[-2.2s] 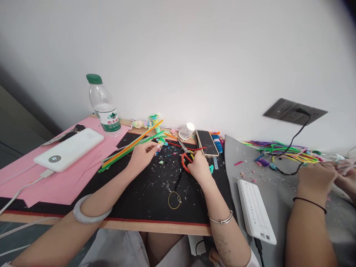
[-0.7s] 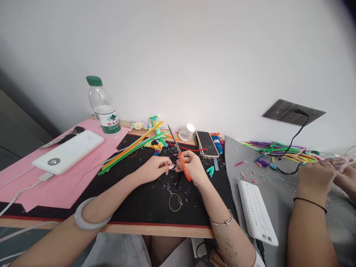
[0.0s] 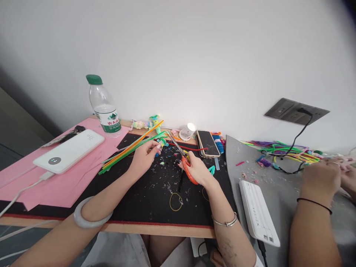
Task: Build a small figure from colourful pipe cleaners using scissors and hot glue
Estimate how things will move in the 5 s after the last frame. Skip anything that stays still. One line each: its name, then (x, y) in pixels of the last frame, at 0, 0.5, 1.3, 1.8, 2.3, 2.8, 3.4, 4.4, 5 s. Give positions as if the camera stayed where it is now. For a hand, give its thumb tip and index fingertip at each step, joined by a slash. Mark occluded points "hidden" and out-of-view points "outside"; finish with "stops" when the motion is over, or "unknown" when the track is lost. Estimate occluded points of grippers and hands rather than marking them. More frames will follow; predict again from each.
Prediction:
scissors with red and yellow handles: (185, 159) (183, 165) (184, 166) (184, 166) (185, 170) (189, 167) (188, 168) (187, 171) (192, 163)
small white pipe cleaner piece: (160, 147) (163, 149) (163, 149) (164, 150) (166, 156) (168, 159) (166, 151) (168, 156) (168, 161)
left hand: (161, 146)/(160, 149) (164, 150)/(163, 155) (163, 149)/(163, 152) (165, 151)/(163, 157) (167, 156)/(165, 161) (171, 159)/(167, 165) (169, 153)/(167, 156) (170, 158)/(168, 161) (171, 161)/(168, 165)
right hand: (178, 164)/(188, 164) (176, 168)/(188, 171) (177, 171)/(187, 171) (177, 169)/(188, 174) (183, 174)/(193, 175) (186, 174)/(198, 175) (180, 173)/(192, 174) (182, 174)/(195, 177) (187, 166)/(198, 171)

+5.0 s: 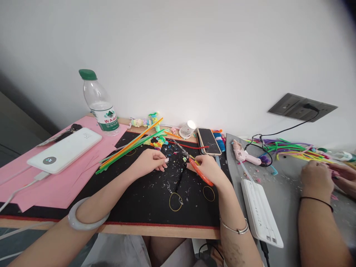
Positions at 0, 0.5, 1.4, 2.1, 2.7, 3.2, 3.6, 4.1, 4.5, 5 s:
colourful pipe cleaner figure: (159, 142) (159, 142) (158, 142) (155, 136) (154, 134) (159, 134) (163, 138) (166, 142) (164, 142) (160, 137)
pink hot glue gun: (243, 154) (243, 154) (241, 153) (240, 152) (240, 146) (224, 146) (206, 146) (195, 151) stops
left hand: (170, 160)/(167, 164) (172, 164)/(172, 157) (155, 153)/(152, 145) (154, 143)/(148, 140) (154, 141)/(146, 136) (157, 144)/(151, 137) (161, 149)/(161, 141) (167, 155)/(165, 147) (167, 154)/(165, 146) (162, 145)/(161, 141)
right hand: (187, 165)/(198, 170) (191, 158)/(192, 158) (244, 159)/(251, 151) (242, 156)/(246, 151) (241, 155)/(244, 152) unknown

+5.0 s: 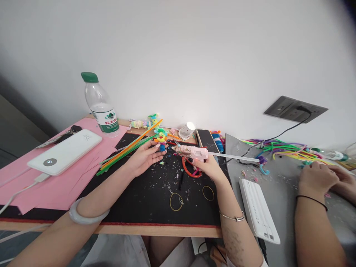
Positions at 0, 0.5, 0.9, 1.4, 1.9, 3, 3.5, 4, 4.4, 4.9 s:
colourful pipe cleaner figure: (161, 139) (164, 141) (165, 141) (164, 141) (163, 141) (161, 138) (157, 135) stops
left hand: (162, 146)/(161, 142) (165, 149)/(162, 146) (165, 149)/(162, 146) (165, 148)/(161, 146) (164, 148)/(161, 146) (162, 147)/(158, 144) (159, 143)/(154, 141) (159, 143)/(154, 141) (159, 144)/(155, 139) (159, 143)/(155, 136)
right hand: (190, 160)/(187, 153) (185, 161)/(183, 158) (184, 162)/(182, 157) (186, 159)/(184, 157) (186, 160)/(184, 158) (190, 157)/(187, 148) (190, 158)/(189, 158) stops

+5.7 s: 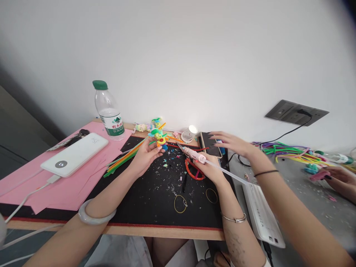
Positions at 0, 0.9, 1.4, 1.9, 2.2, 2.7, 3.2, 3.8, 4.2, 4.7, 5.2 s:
colourful pipe cleaner figure: (160, 139) (159, 138) (151, 135) (151, 136) (151, 135) (157, 138) (157, 139) (159, 140) (162, 142) stops
pink hot glue gun: (195, 155) (234, 154) (233, 155) (234, 158) stops
left hand: (164, 147)/(159, 140) (163, 146)/(157, 140) (157, 142)/(150, 138) (156, 141)/(150, 138) (156, 141)/(150, 138) (161, 145)/(155, 140) (161, 146)/(155, 140) (163, 147)/(158, 141) (166, 148)/(160, 143) stops
right hand: (195, 160)/(194, 161) (232, 158)/(238, 156) (233, 157)/(234, 154) (177, 153)/(173, 154) (173, 152)/(169, 153) (177, 152)/(173, 153) (177, 158)/(172, 158) (177, 154)/(173, 154) (178, 154)/(175, 152) (179, 154)/(172, 153) (178, 153)/(176, 151)

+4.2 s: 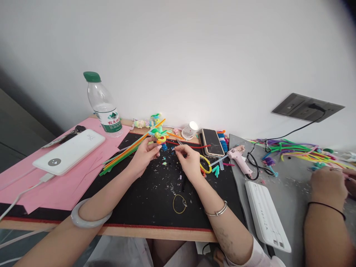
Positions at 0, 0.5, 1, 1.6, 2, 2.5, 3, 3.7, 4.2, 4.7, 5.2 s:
colourful pipe cleaner figure: (160, 139) (162, 140) (162, 140) (163, 140) (164, 142) (163, 140) (163, 141) (152, 134) (151, 134) (159, 139) (160, 141)
left hand: (165, 146)/(159, 140) (165, 147)/(160, 141) (165, 147)/(160, 141) (166, 148)/(161, 141) (167, 149)/(162, 142) (166, 148)/(161, 142) (166, 148)/(161, 143) (156, 141)/(150, 135) (155, 141)/(150, 136) (162, 145)/(159, 137) (166, 147)/(160, 142)
right hand: (177, 151)/(174, 150) (178, 152)/(172, 151) (177, 151)/(176, 149) (176, 151)/(172, 148) (174, 152)/(170, 148) (173, 153)/(169, 149) (172, 153)/(168, 153) (170, 149)/(167, 148) (170, 146)/(166, 146) (179, 156)/(175, 154) (179, 154)/(173, 153)

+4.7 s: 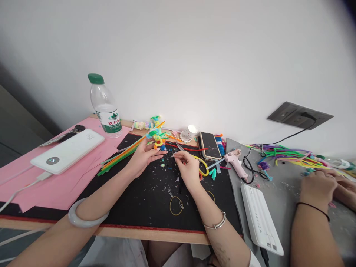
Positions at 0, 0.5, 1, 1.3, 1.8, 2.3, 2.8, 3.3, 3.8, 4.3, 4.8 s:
colourful pipe cleaner figure: (159, 141) (160, 143) (164, 146) (166, 147) (167, 148) (169, 149) (169, 149) (170, 149) (166, 145) (168, 148) (171, 152)
left hand: (161, 147)/(158, 139) (165, 148)/(159, 143) (166, 151)/(159, 145) (165, 153)/(161, 146) (166, 154)/(162, 147) (166, 154)/(161, 148) (166, 154)/(161, 149) (166, 155)/(161, 149) (165, 152)/(158, 146) (170, 155)/(165, 149) (170, 159)/(168, 152)
right hand: (177, 158)/(173, 156) (177, 156)/(171, 155) (174, 157)/(170, 155) (174, 157)/(172, 156) (174, 158)/(172, 158) (173, 158)/(173, 158) (173, 159)/(173, 158) (172, 159)/(173, 158) (173, 158)/(173, 157) (180, 155)/(179, 151) (172, 160)/(171, 156)

